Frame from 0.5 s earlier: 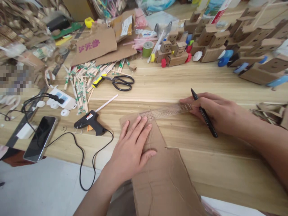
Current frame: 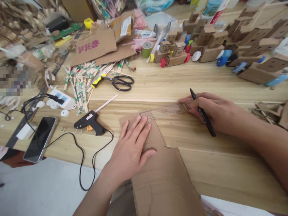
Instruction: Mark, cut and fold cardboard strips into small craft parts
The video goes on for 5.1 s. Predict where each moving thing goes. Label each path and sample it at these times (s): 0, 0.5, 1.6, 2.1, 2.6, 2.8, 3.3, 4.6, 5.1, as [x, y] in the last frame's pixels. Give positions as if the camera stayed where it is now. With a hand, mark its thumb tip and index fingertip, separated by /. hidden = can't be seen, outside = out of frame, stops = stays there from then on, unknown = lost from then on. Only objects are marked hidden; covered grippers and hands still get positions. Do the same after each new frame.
black marker pen: [202, 113] [202, 113] [201, 114] [191, 114] [160, 111] [164, 112] [166, 112] [170, 115] [170, 114]
clear plastic ruler: [165, 112] [165, 111] [165, 111] [166, 112] [169, 110] [170, 109] [169, 107] [173, 107] [173, 107]
right hand: [192, 108]/[195, 116] [191, 109]/[195, 116] [192, 109]/[196, 117] [181, 113]/[183, 117] [151, 115]/[155, 112] [154, 116]/[157, 113] [155, 115]/[160, 113] [157, 114]/[162, 116] [158, 114]/[163, 115]

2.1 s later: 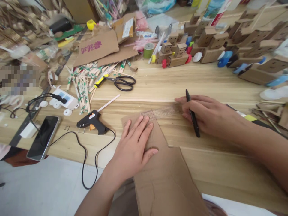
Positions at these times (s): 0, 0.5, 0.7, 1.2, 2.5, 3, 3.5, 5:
black marker pen: [193, 113] [162, 111] [166, 111] [168, 111] [172, 114] stops
clear plastic ruler: [168, 112] [171, 110] [172, 109] [171, 107] [175, 107] stops
right hand: [183, 113]/[185, 117] [153, 115]/[157, 111] [156, 116]/[159, 113] [157, 114]/[162, 112] [159, 113]/[164, 115] [160, 114]/[165, 115] [160, 113]/[165, 115] [160, 114]/[161, 117]

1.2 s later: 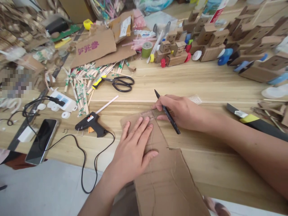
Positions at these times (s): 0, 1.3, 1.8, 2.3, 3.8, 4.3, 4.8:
black marker pen: [167, 112] [171, 115] stops
right hand: [156, 115]/[161, 114] [158, 115]/[163, 117] [159, 115]/[165, 116] [159, 114]/[165, 116] [159, 116]/[161, 118] [160, 115]/[165, 118] [159, 115]/[167, 118]

